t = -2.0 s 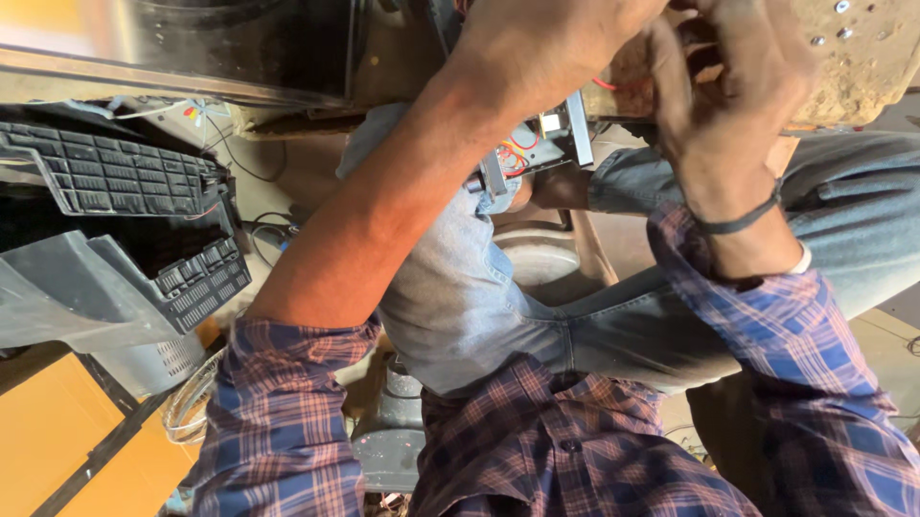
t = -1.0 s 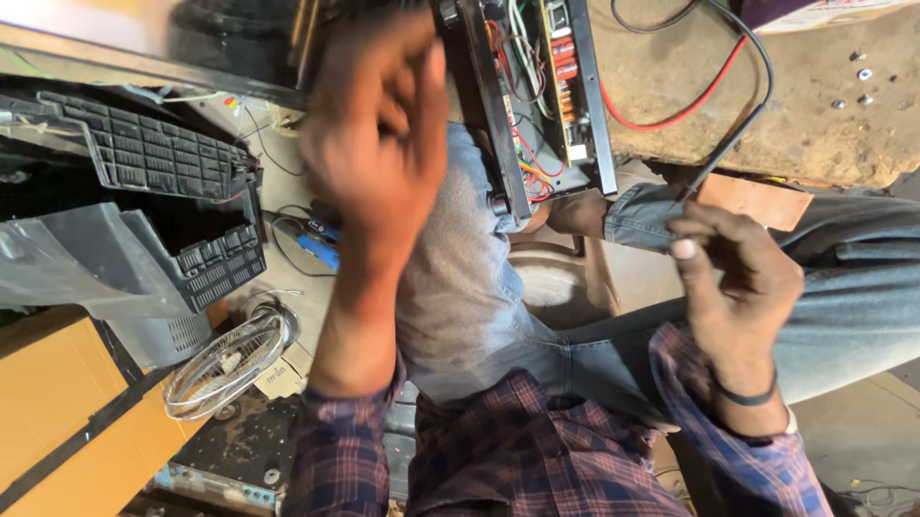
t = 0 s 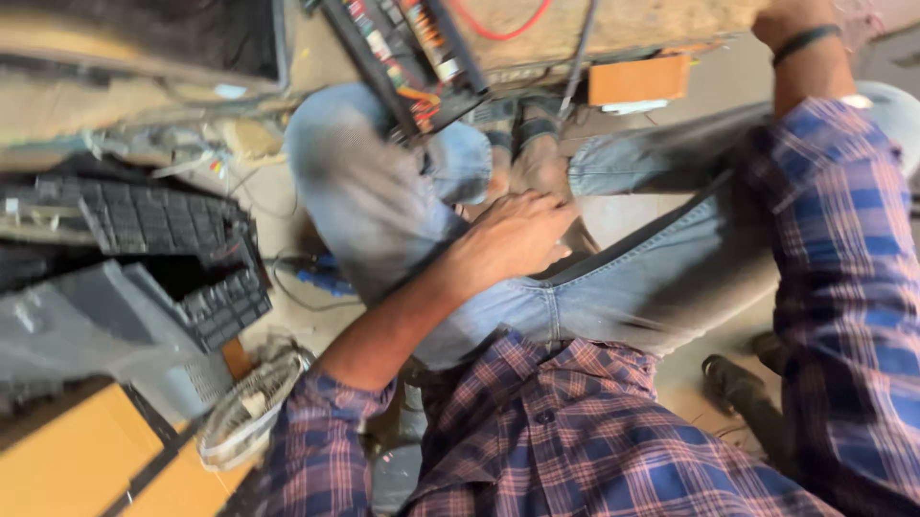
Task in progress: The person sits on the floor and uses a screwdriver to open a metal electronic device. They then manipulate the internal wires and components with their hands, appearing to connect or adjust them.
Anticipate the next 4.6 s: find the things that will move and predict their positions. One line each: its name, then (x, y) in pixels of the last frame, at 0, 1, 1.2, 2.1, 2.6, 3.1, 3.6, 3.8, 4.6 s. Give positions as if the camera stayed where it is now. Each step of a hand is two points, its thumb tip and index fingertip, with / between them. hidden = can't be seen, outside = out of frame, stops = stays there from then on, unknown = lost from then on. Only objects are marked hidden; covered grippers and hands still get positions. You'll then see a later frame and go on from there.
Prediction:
twisted red and black wire: hidden (858, 178) (834, 173) (710, 174) (699, 221) (627, 152) (604, 140) (610, 166) (601, 199)
left hand: (564, 257)/(567, 219) (846, 57)/(828, 70) (813, 34)/(788, 63) (751, 226)/(727, 199) (632, 129)/(621, 143) (678, 154)/(669, 109) (627, 175)/(641, 171) (609, 185)/(610, 170) (605, 161)/(600, 155)
right hand: (772, 2)/outside (831, 295)/(844, 276) (840, 327)/(854, 307) (712, 248)/(733, 241) (834, 292)/(847, 288) (814, 187)/(809, 189) (627, 208)/(623, 223) (670, 190)/(666, 181) (639, 144)/(627, 141)

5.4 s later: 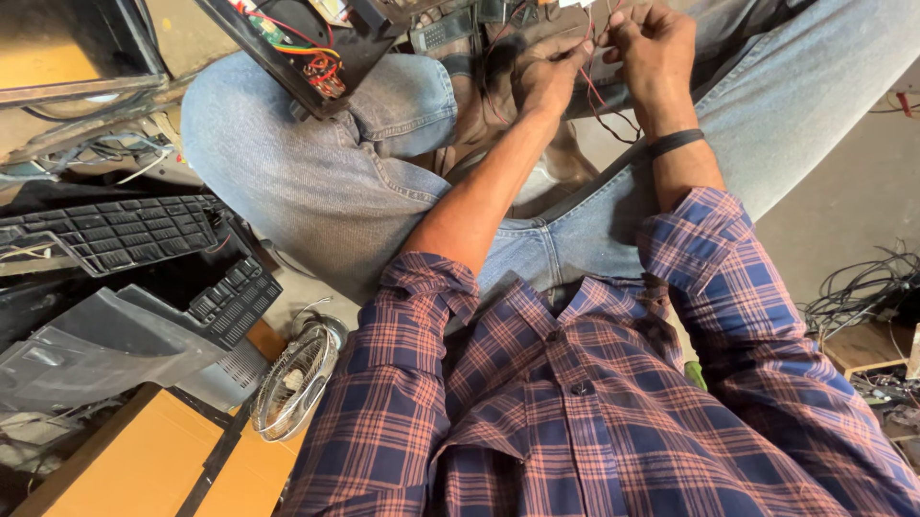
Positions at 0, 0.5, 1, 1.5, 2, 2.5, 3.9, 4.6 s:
twisted red and black wire: (592, 92) (597, 91) (616, 121) (620, 119) (627, 109) (638, 103) (589, 54) (589, 3)
left hand: (598, 34)/(588, 28) (605, 22)/(598, 22) outside outside outside outside unknown
right hand: outside/(602, 9) outside/(607, 10) outside outside outside outside outside outside

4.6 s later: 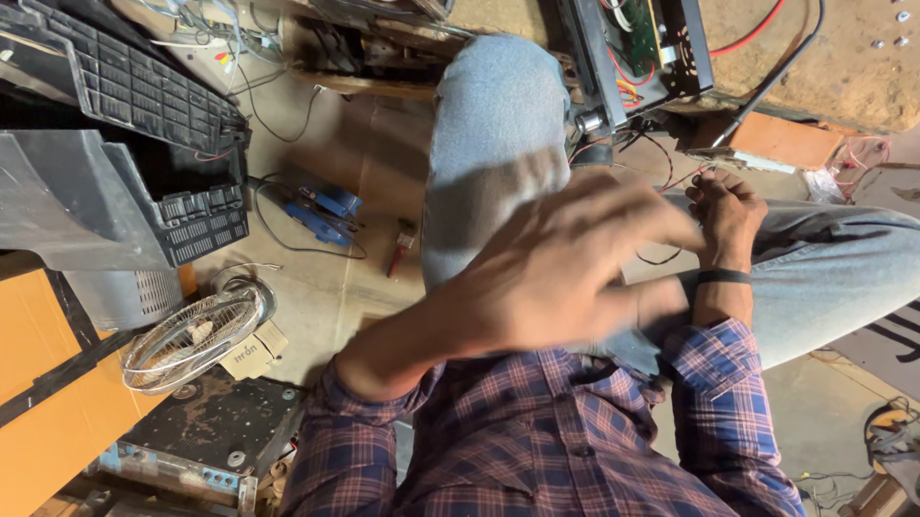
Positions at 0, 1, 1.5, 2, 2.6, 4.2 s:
twisted red and black wire: (664, 165) (664, 177) (651, 192) (648, 192) (647, 190) (636, 195)
left hand: (663, 334)/(671, 279) (639, 281)/(644, 232) (613, 284)/(626, 234) (612, 284)/(625, 230) outside unknown
right hand: (707, 169)/(707, 175) (708, 170)/(710, 167) (713, 166)/(712, 172) (705, 169)/(710, 172) (707, 168)/(723, 168) (703, 99)/(735, 70)

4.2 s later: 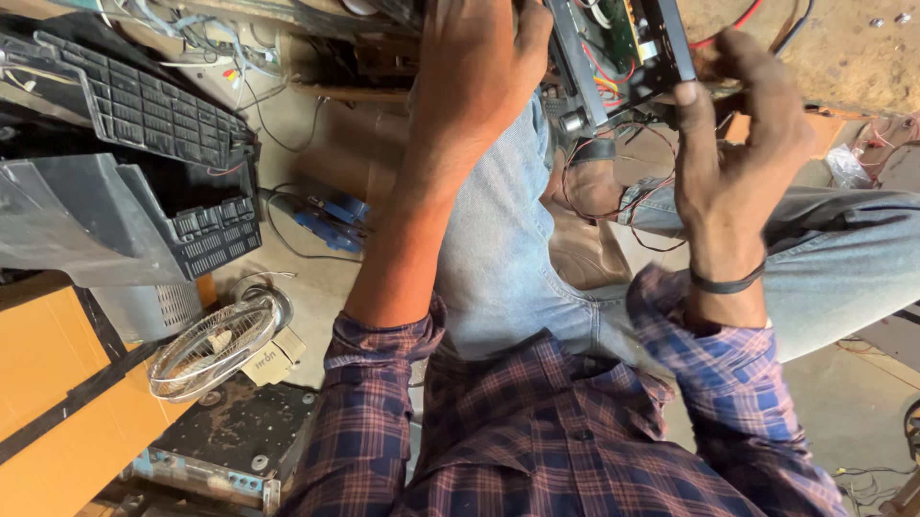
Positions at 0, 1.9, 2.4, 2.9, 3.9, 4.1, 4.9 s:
open black metal amplifier: (615, 50) (588, 54) (588, 54) (594, 46) (609, 77) stops
right hand: (694, 89)/(726, 57) (654, 127)/(669, 116) (650, 134)/(665, 119) (675, 122)/(689, 107) (719, 86)/(716, 78) (718, 91)/(717, 82) (690, 122)/(683, 102)

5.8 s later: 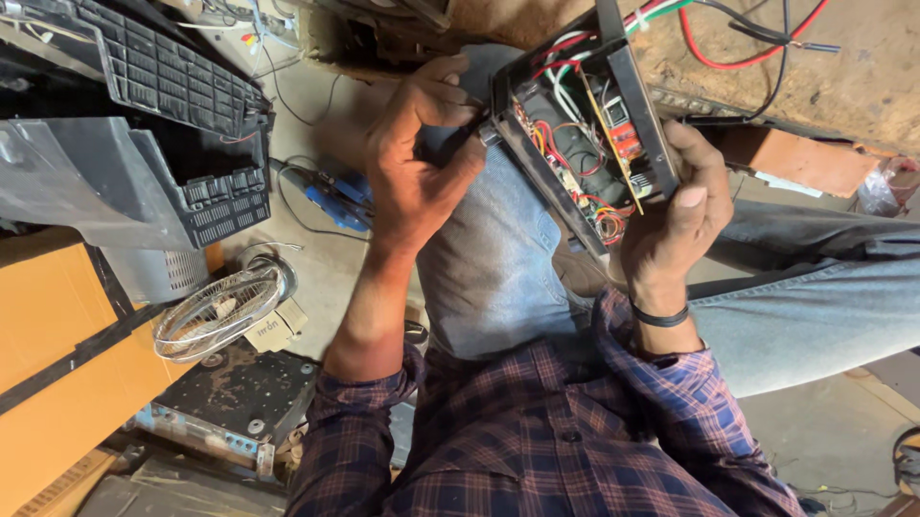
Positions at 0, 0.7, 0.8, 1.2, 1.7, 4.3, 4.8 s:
open black metal amplifier: (582, 132) (616, 157) (635, 196) (637, 183) (639, 159) (628, 160) (628, 160)
left hand: (479, 131)/(458, 116) (663, 70)/(648, 12) (731, 74)/(731, 3) (690, 21)/(683, 14) outside unknown
right hand: (701, 191)/(677, 130) (679, 212)/(683, 133) (676, 214)/(683, 133) (670, 210)/(672, 132) (707, 158)/(663, 113) (760, 50)/(745, 82) (802, 91)/(809, 85)

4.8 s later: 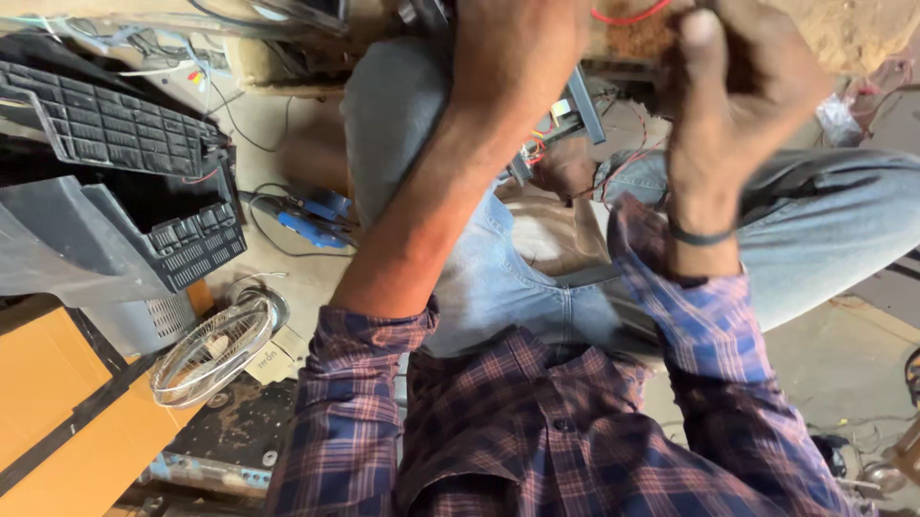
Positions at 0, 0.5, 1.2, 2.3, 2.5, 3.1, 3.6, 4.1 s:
right hand: (716, 23)/(722, 16) outside outside outside outside outside (665, 53)/(680, 54) (666, 60)/(677, 61)

